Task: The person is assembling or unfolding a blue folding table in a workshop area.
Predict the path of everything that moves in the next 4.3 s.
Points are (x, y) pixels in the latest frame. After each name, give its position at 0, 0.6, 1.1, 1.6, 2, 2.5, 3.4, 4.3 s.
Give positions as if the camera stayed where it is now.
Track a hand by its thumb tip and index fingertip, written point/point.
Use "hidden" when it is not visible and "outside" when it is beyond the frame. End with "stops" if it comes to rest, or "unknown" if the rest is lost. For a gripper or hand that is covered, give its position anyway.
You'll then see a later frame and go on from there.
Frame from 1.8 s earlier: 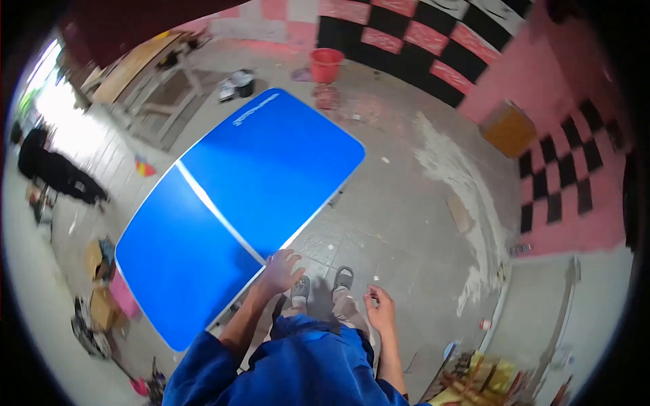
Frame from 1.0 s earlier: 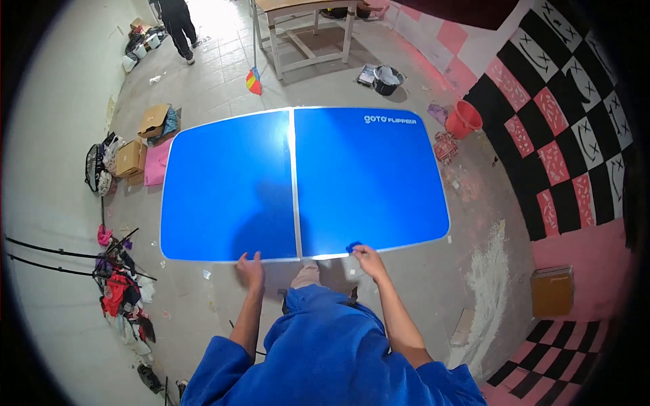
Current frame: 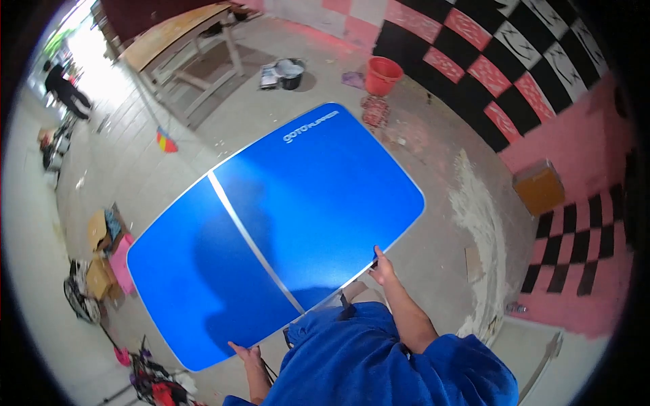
blue folding table: (256, 244) (269, 242) (283, 254) (273, 240) (299, 264) (327, 275) (325, 246) (324, 247)
left hand: (225, 342)/(235, 331) (249, 351)/(255, 339) (263, 364)/(266, 353) (246, 348)/(246, 343) (238, 340)/(239, 341) (253, 323)/(257, 322) (252, 267)/(255, 274) (329, 254)/(323, 247)
right hand: (375, 247)/(368, 252) (389, 225)/(383, 228) (409, 221)/(399, 220) (391, 196)/(385, 192) (396, 196)/(397, 191) (418, 235)/(420, 234) (397, 221)/(398, 228) (334, 245)/(333, 243)

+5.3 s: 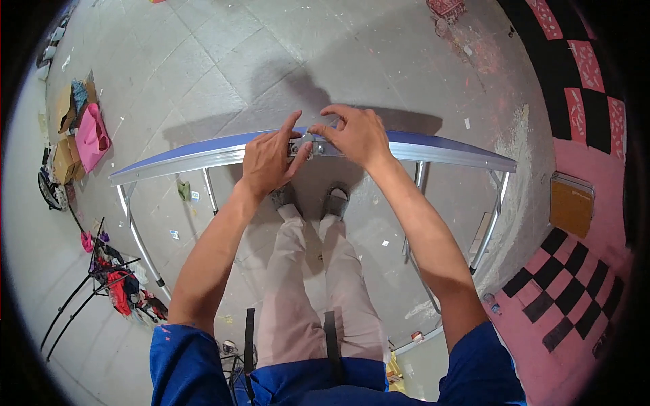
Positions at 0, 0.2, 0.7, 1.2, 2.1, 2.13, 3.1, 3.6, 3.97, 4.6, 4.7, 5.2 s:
left hand: (313, 147)/(299, 117) (317, 141)/(305, 125) (316, 132)/(304, 140) (309, 130)/(319, 111) (286, 121)/(294, 112) (286, 119)/(294, 113) (273, 129)/(273, 121) (273, 132)/(284, 117) (269, 151)/(277, 129) (281, 163)/(274, 135) (284, 162)/(275, 136) (291, 162)/(278, 131)
right hand: (315, 129)/(328, 118) (320, 124)/(330, 120) (328, 114)/(338, 128) (337, 111)/(343, 125) (334, 109)/(337, 124) (333, 109)/(337, 125) (337, 108)/(341, 124) (341, 109)/(345, 124) (336, 109)/(340, 125) (337, 110)/(343, 125) stops

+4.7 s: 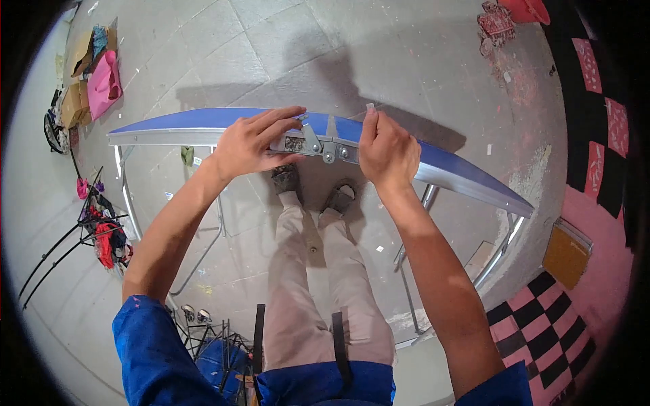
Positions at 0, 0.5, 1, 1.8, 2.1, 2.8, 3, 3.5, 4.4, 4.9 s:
blue folding table: (330, 135) (329, 136) (305, 132) (327, 133) (332, 132) (331, 136) (329, 137) (333, 135) (333, 135) (327, 132)
left hand: (299, 157)/(295, 126) (307, 159)/(299, 121) (301, 148)/(288, 132) (296, 158)/(307, 127) (305, 154)/(309, 127) (294, 161)/(291, 137) (292, 155)/(290, 130) (286, 131)/(278, 129) (275, 158)/(275, 135) (288, 155)/(281, 134)
right hand: (372, 113)/(374, 129) (370, 114)/(376, 130) (298, 143)/(306, 123) (363, 121)/(375, 132) (363, 122)/(376, 134) (362, 122)/(375, 134) (362, 123)/(374, 134) (360, 123)/(371, 134) (313, 151)/(313, 151) (312, 133)/(310, 133)

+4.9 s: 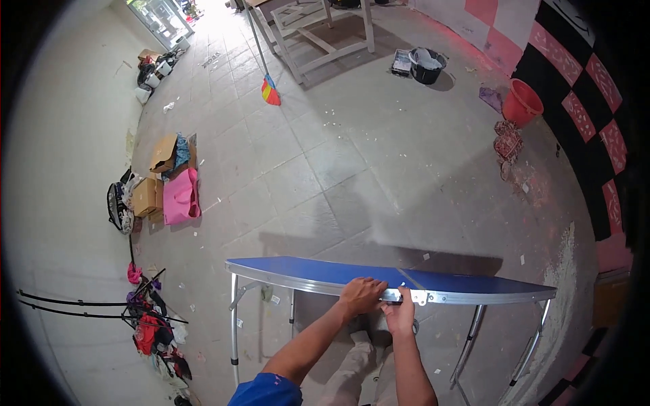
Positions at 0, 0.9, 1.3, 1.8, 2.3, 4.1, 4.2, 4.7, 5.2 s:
blue folding table: (411, 285) (410, 284) (416, 286) (414, 286) (412, 286) (395, 275) (396, 274) (418, 274) (423, 275)
left hand: (384, 302)/(380, 288) (384, 304)/(379, 288) (372, 303)/(374, 286) (236, 322)/(220, 300) (239, 350)/(221, 342) (311, 340)/(309, 347) (313, 335)/(313, 342) (350, 297)/(358, 301) (370, 259)/(372, 257)
right hand: (402, 287)/(399, 287) (396, 298)/(395, 291) (445, 318)/(447, 309) (494, 309)/(503, 294) (478, 307)/(490, 291) (482, 291)/(495, 285) (482, 288)/(496, 283) (479, 296)/(492, 289) (473, 298)/(488, 293)

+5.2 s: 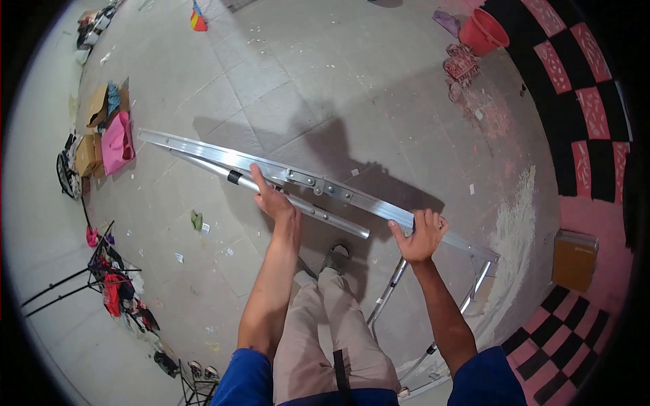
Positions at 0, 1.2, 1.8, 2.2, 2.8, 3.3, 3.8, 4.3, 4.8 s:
blue folding table: (320, 188) (328, 203) (325, 197) (346, 204) (338, 202) (335, 198) (347, 208) (339, 207) (366, 213)
left hand: (251, 168)/(264, 168) (271, 208)/(242, 170) (302, 206)/(290, 179) (297, 210)/(282, 189) (294, 205)/(278, 179) (295, 201)/(279, 177) (293, 208)/(279, 186) (292, 213)/(279, 191) (289, 202)/(276, 179)
right hand: (391, 222)/(412, 218) (379, 244)/(400, 234) (386, 226)/(408, 218) (451, 261)/(467, 254) (455, 310)/(448, 320) (456, 306)/(446, 317) (444, 327)/(441, 332) (414, 352)/(410, 359) (415, 352)/(413, 359)

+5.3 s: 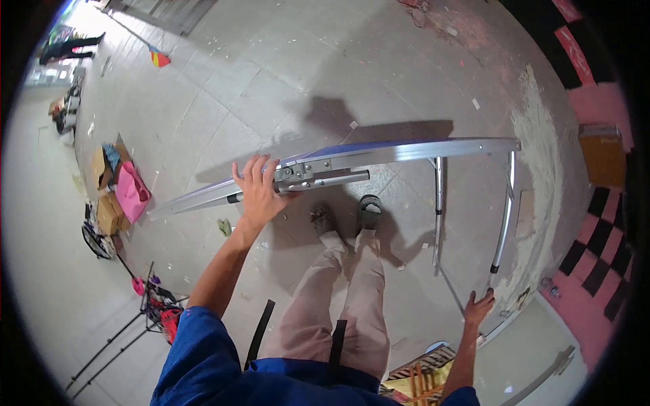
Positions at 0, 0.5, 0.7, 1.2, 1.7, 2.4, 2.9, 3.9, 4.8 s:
blue folding table: (300, 168) (306, 165) (305, 160) (289, 153) (269, 186) (243, 206) (194, 268) (174, 241) (180, 245)
left hand: (297, 194)/(275, 164) (270, 195)/(286, 183) (279, 201)/(296, 198) (262, 287)/(265, 290) (209, 299)/(207, 299) (225, 319)/(223, 317) (227, 325)/(228, 325) (203, 278)/(205, 278) (210, 298)/(219, 308)
right hand: (475, 290)/(489, 285) (325, 145)/(335, 137) (328, 131)/(345, 131) (335, 97)/(351, 104) (355, 104)/(371, 105) (370, 103)/(378, 92) (204, 307)/(201, 300) (183, 242)/(183, 235) (190, 274)/(193, 266)

